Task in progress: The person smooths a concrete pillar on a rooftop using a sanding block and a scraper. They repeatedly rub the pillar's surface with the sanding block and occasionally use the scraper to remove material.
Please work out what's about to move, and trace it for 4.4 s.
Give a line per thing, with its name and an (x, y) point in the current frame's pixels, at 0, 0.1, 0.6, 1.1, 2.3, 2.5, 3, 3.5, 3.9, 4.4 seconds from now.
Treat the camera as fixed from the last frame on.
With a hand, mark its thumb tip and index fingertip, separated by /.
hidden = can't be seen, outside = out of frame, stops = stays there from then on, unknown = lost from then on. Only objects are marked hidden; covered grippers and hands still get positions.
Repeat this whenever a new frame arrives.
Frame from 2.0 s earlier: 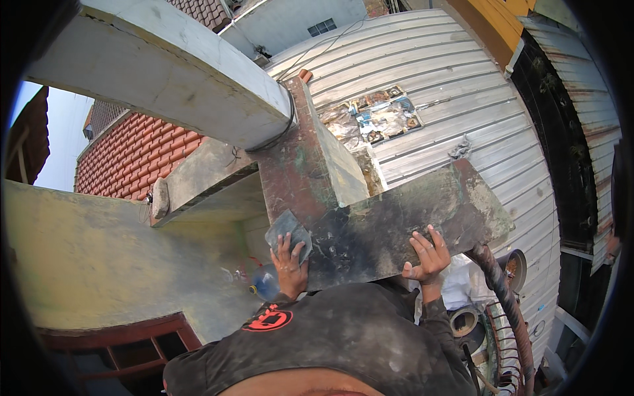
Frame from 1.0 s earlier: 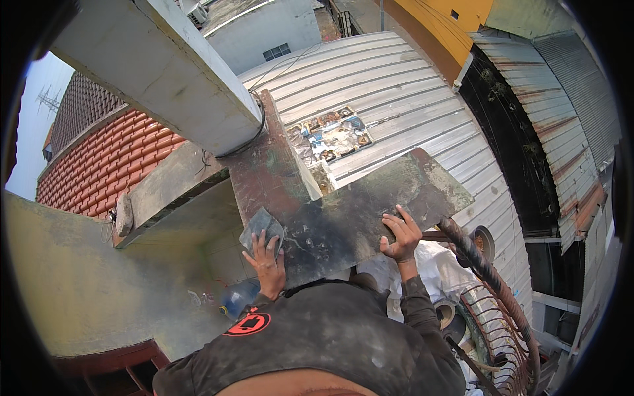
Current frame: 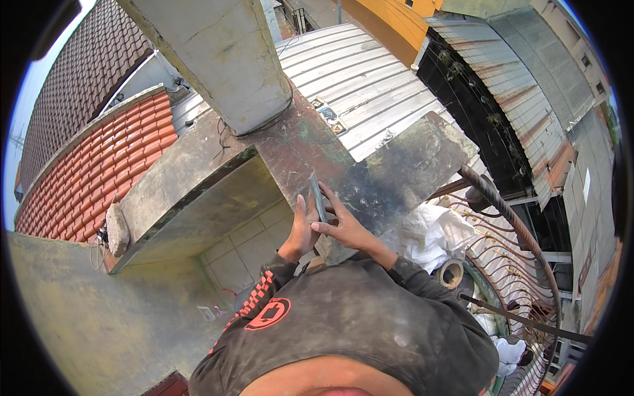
dark gray flat sanding pad: (318, 200) (320, 193) (332, 130) (275, 86) (314, 81) (313, 82) (315, 90) (316, 87) (334, 110) (249, 300)
left hand: (298, 196)/(322, 187) (296, 190)/(323, 181) (231, 111)/(228, 95) outside (277, 95)/(273, 75) (272, 105)/(265, 82) (341, 143)/(329, 137) (304, 277)/(301, 269) (292, 302)/(290, 293) (234, 304)/(242, 287)
right hand: (314, 224)/(321, 184) (317, 218)/(324, 179) (343, 132)/(334, 122) (282, 91)/(280, 86) (319, 86)/(315, 83) (320, 88)/(315, 87) (319, 91)/(312, 94) (324, 85)/(315, 89) (346, 111)/(333, 110) (257, 290)/(254, 288)

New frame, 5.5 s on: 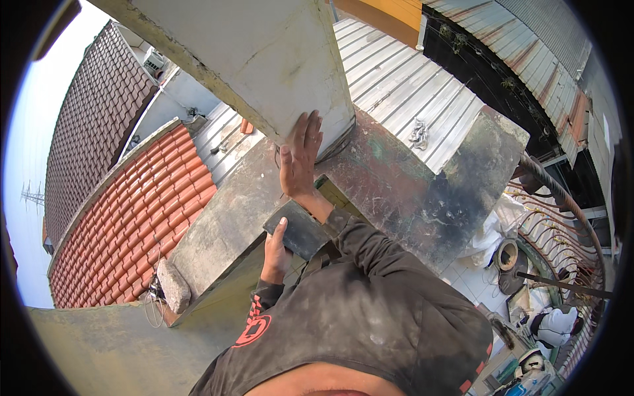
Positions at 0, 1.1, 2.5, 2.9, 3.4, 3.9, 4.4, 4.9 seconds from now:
dark gray flat sanding pad: (296, 230) (303, 208) (319, 196) (344, 172) (311, 101) (290, 118) (296, 115) (303, 113)
left hand: (279, 220)/(286, 213) (275, 185)/(303, 184) (316, 188)/(321, 182) (279, 190)/(290, 187) (248, 157)/(245, 141) (279, 151)/(230, 113) (288, 152)/(248, 116) (281, 139)/(219, 113)
right hand: (290, 139)/(315, 110) (292, 211)/(304, 187) (300, 215)/(333, 174) (343, 187)/(351, 173) (293, 131)/(316, 102) (271, 150)/(295, 109) unknown

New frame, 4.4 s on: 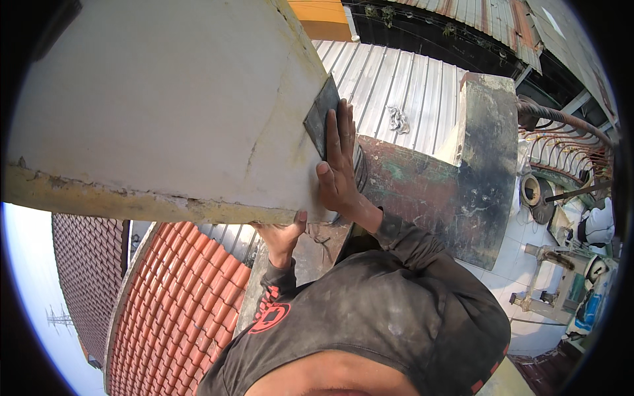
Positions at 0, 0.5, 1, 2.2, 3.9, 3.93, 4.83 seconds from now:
dark gray flat sanding pad: (307, 180) (312, 174) (325, 128) (336, 135) (346, 153) (341, 160) (340, 157)
left hand: (305, 213)/(246, 195) (299, 208)/(215, 208) (297, 203)/(215, 198) (320, 198)/(230, 181) (328, 198)/(240, 178) (327, 199)/(240, 178) (325, 201)/(234, 179)

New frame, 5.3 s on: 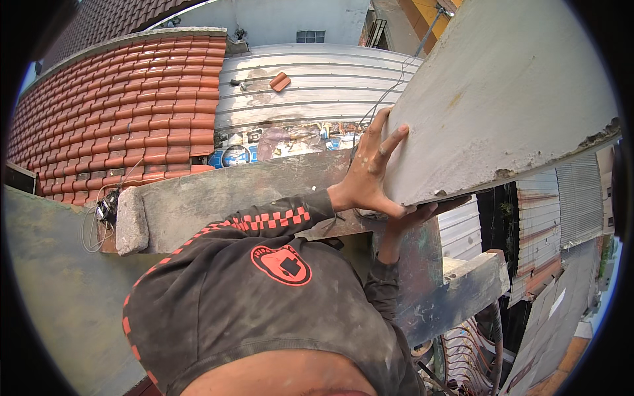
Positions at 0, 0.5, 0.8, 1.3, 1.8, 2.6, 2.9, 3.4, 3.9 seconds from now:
dark gray flat sanding pad: (444, 200) (438, 198) (436, 196) (453, 196) (440, 197) (456, 194) (456, 192) (447, 195) (445, 192)
right hand: (390, 208)/(426, 201) (394, 200)/(436, 199) (389, 202)/(427, 194) (400, 203)/(443, 199) (394, 197)/(440, 198) (389, 193)/(432, 197) (399, 194)/(437, 198) (417, 200)/(451, 189) (397, 195)/(434, 192)

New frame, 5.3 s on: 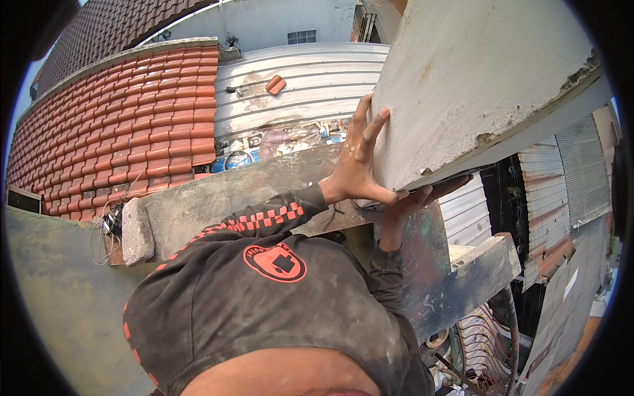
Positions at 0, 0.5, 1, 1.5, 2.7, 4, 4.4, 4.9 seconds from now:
dark gray flat sanding pad: (444, 181) (437, 181) (451, 177) (435, 181) (424, 177) (435, 162) (444, 156) (431, 157)
left hand: (401, 200)/(385, 109) (399, 199)/(384, 110) (400, 200)/(386, 110) (398, 194)/(384, 110) (380, 185)/(345, 99) (381, 173)/(337, 95) (391, 174)/(354, 86) (394, 173)/(367, 90)
right hand: (424, 185)/(447, 173) (404, 190)/(438, 178) (427, 187)/(449, 173) (395, 193)/(438, 181) (391, 191)/(431, 175) (402, 178)/(440, 164) (402, 167)/(436, 154) (397, 170)/(432, 158)

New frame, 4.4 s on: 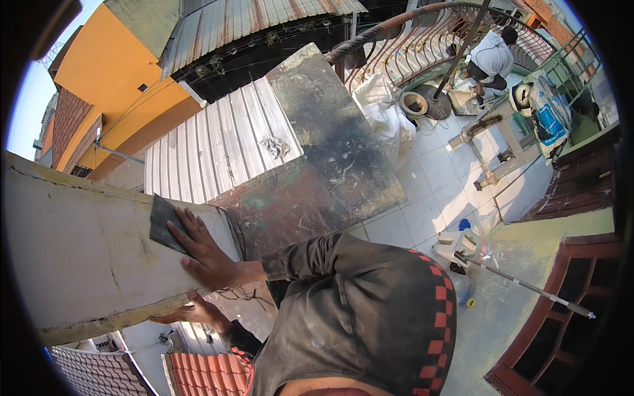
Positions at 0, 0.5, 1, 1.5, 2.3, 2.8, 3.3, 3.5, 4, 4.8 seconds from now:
dark gray flat sanding pad: (170, 225) (175, 238) (186, 247) (172, 221) (180, 246) (184, 240) (174, 208) (183, 246) (177, 229) hidden
left hand: (189, 287)/(143, 313) (188, 286)/(141, 307) (187, 288)/(140, 310) (187, 288)/(141, 313) (189, 288)/(144, 312) (197, 284)/(153, 316) (201, 281)/(153, 311) (189, 291)/(148, 317) (193, 284)/(150, 313) (192, 286)/(153, 314)
right hand: (187, 269)/(172, 231) (191, 271)/(177, 233) (195, 282)/(181, 244) (181, 256)/(172, 218) (194, 282)/(178, 245) (195, 269)/(182, 233) (187, 239)/(178, 201) (195, 280)/(179, 245) (193, 268)/(179, 231) unknown

